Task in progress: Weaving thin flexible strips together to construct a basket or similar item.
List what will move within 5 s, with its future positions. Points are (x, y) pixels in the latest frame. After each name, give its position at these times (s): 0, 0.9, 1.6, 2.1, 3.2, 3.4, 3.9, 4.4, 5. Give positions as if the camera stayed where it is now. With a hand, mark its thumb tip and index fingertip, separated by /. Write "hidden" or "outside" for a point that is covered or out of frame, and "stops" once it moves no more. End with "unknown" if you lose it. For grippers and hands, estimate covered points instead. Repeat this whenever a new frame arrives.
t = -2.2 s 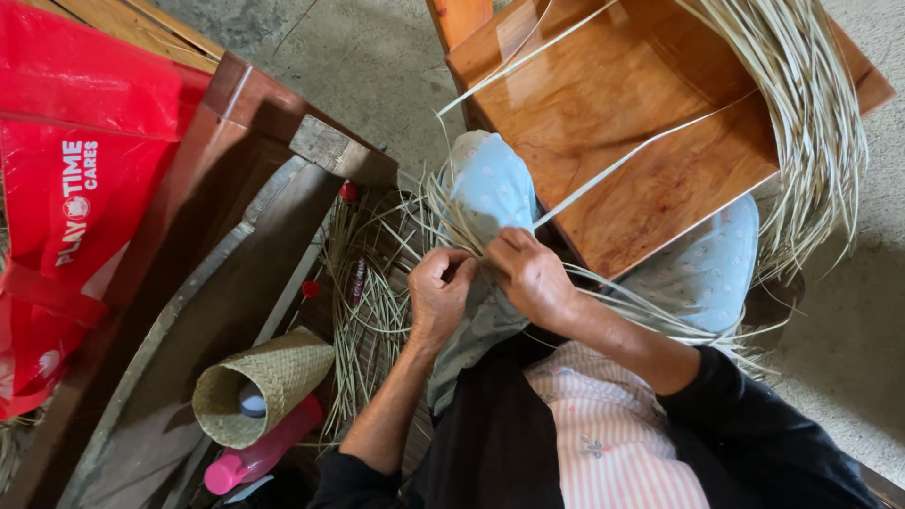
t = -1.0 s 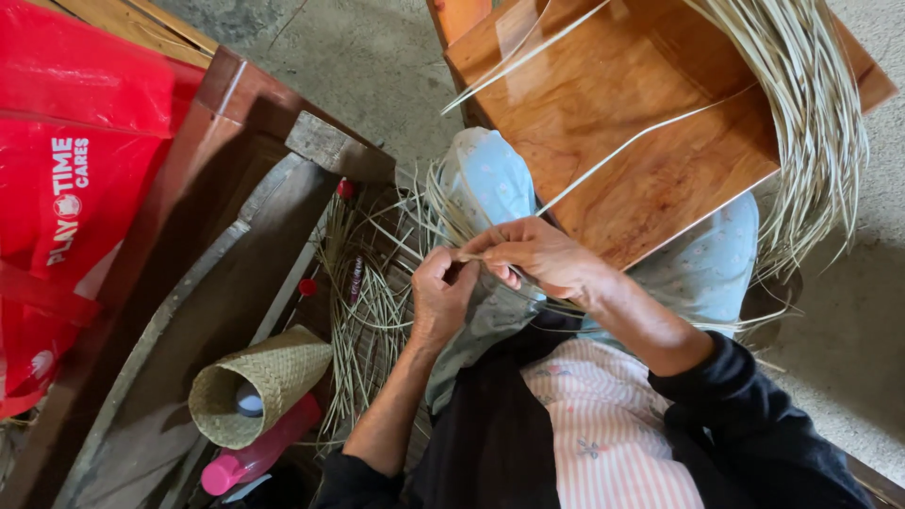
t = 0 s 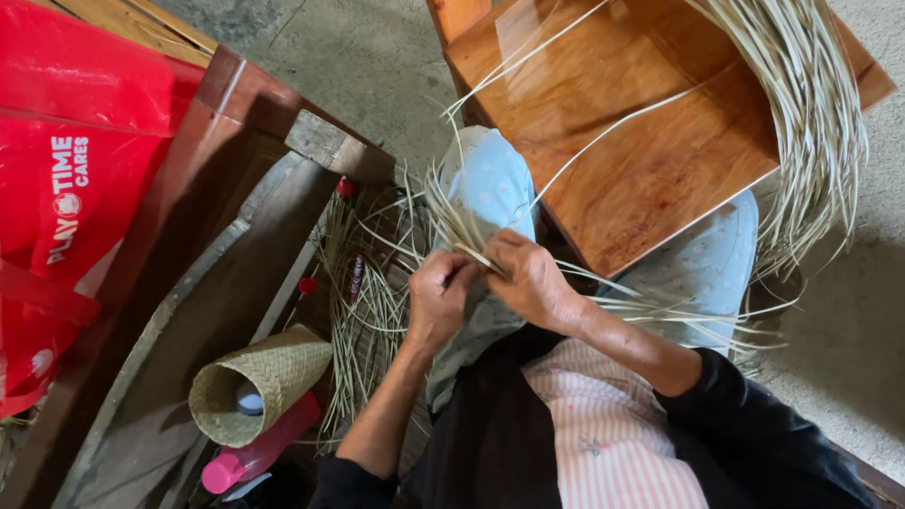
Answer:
partly woven bunch of pale strips: (475, 256) (478, 255) (467, 248) (462, 243) (479, 255) (485, 259) (484, 263) (477, 246) (484, 258)
right hand: (485, 275)/(485, 266) (482, 273)/(500, 267) (491, 260)/(475, 252) (475, 251)/(481, 250) (494, 271)/(498, 266) (500, 269)/(518, 265) (495, 285)/(509, 288) (484, 260)/(486, 254) (490, 272)/(511, 273)

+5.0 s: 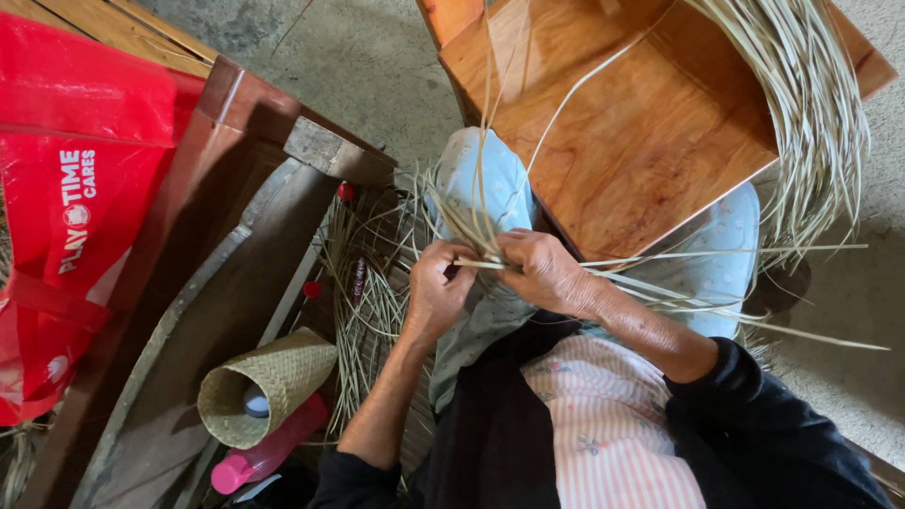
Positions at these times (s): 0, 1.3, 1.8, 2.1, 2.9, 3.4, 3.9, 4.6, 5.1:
left hand: (479, 264)/(476, 256) (480, 250)/(475, 252) (485, 258)/(481, 253) (486, 254)/(479, 256) (487, 258)/(488, 253) (482, 253)/(480, 252) (482, 257)/(476, 261) (488, 254)/(481, 247) (403, 107)/(373, 96)
right hand: (488, 270)/(508, 270) (499, 249)/(508, 246) (490, 265)/(501, 262) (496, 263)/(487, 267) (486, 246)/(486, 239) (510, 270)/(508, 280) (636, 230)/(656, 191) (506, 306)/(489, 283) (516, 297)/(493, 280)

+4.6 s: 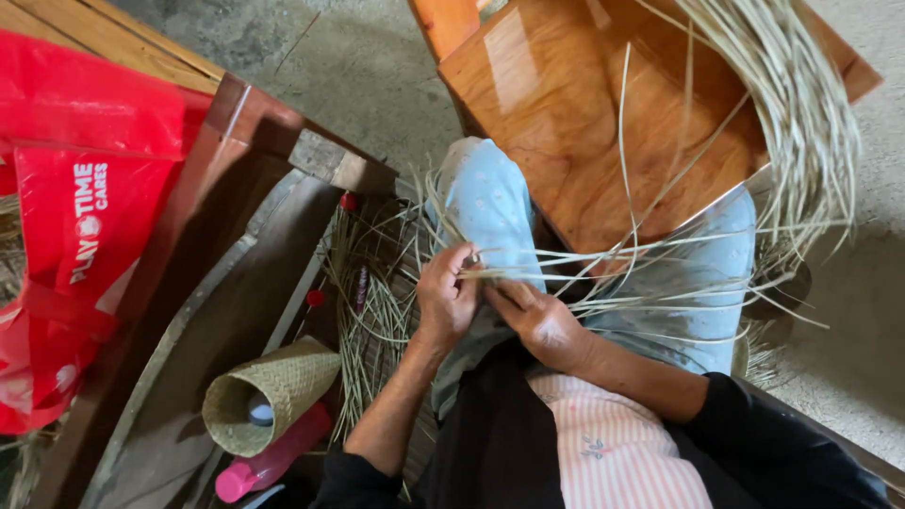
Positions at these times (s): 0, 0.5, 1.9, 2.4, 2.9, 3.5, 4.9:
partly woven bunch of pale strips: (477, 270) (484, 276) (482, 278) (486, 272) (499, 277) (480, 280) (469, 284)
single thin pale strip: hidden hidden hidden (729, 31) (614, 187) (492, 277) (507, 279)
left hand: (484, 263)/(476, 257) (399, 122)/(370, 113) (443, 267)/(439, 292) (471, 277)/(467, 287) (511, 303)/(563, 289) (387, 145)/(399, 151) (332, 122)/(357, 134)
right hand: (503, 314)/(485, 292) (512, 305)/(489, 288) (709, 61)/(720, 49) (697, 50)/(714, 43) (575, 242)/(565, 250) (602, 356)/(599, 356) (758, 405)/(742, 409)

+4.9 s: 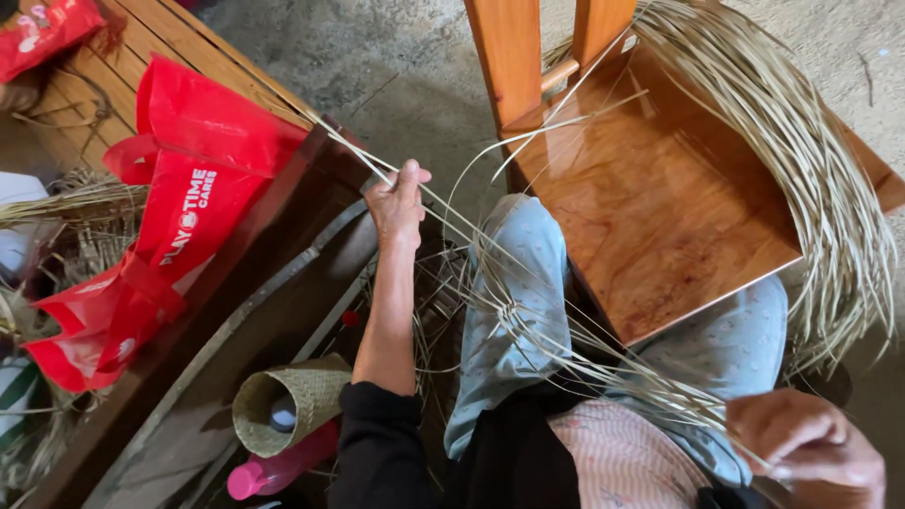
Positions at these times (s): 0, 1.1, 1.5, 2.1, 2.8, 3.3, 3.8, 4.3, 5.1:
partly woven bunch of pale strips: (508, 314) (514, 301) (512, 305) (507, 304) (508, 305) (510, 302) (496, 299) stops
left hand: (411, 160)/(428, 174) (519, 292)/(509, 296) (506, 298)/(499, 303) (498, 304)/(494, 304) (500, 302)/(498, 303) (499, 307)/(497, 310) stops
right hand: (774, 465)/(757, 468) (523, 300)/(523, 289) (528, 294)/(537, 297) (544, 313)/(549, 310) (516, 321)/(518, 322) (654, 208)/(614, 211) (497, 306)/(501, 300) (497, 300)/(499, 296) (500, 296)/(513, 306)

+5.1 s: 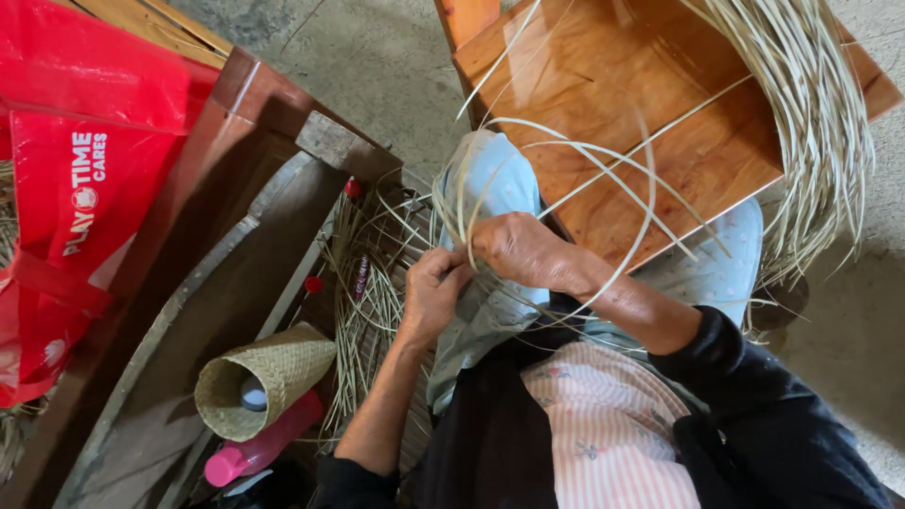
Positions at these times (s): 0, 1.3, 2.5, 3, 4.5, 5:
partly woven bunch of pale strips: (470, 259) (475, 255) (486, 257) (486, 262) (492, 270) (502, 268)
single thin pale strip: hidden hidden hidden hidden (776, 79) (698, 95)
left hand: (472, 266)/(469, 265) (478, 267)/(471, 264) (487, 263)/(477, 265) (490, 265)/(476, 257) (479, 260)/(466, 275) (508, 274)/(505, 280)
right hand: (470, 249)/(485, 259) (478, 256)/(475, 256) (485, 311)/(488, 294) (576, 282)/(603, 229) (762, 79)/(772, 69) (706, 140)/(705, 156)

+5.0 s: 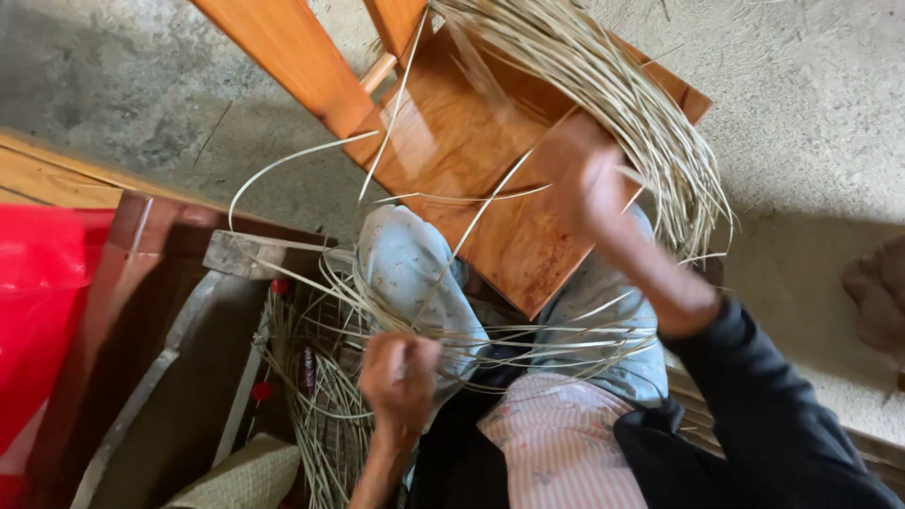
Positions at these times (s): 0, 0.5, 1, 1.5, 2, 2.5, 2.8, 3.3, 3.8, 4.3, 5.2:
partly woven bunch of pale strips: (416, 336) (436, 358) (396, 351) (387, 363) (418, 318) (399, 330) (402, 334) (402, 334) (405, 336) (396, 334) (404, 335)
single thin pale strip: (544, 141) (425, 350) (424, 321) (419, 333) hidden hidden hidden hidden hidden hidden hidden
left hand: (422, 341)/(423, 346) (377, 292)/(377, 309) (210, 241)/(212, 241) (173, 247)/(173, 247) (415, 318)/(410, 302) (399, 324)/(392, 331) (393, 334)/(390, 343) (392, 339)/(391, 340) (400, 338)/(397, 335) stops
right hand: (565, 175)/(567, 189) (479, 376)/(485, 389) (607, 385)/(603, 388) (663, 405)/(656, 410) (431, 293)/(440, 284) (408, 323)/(406, 322) (423, 294)/(438, 297) (454, 300)/(459, 297) (417, 351)/(421, 350) (392, 332)/(398, 328) (405, 344)/(417, 349)

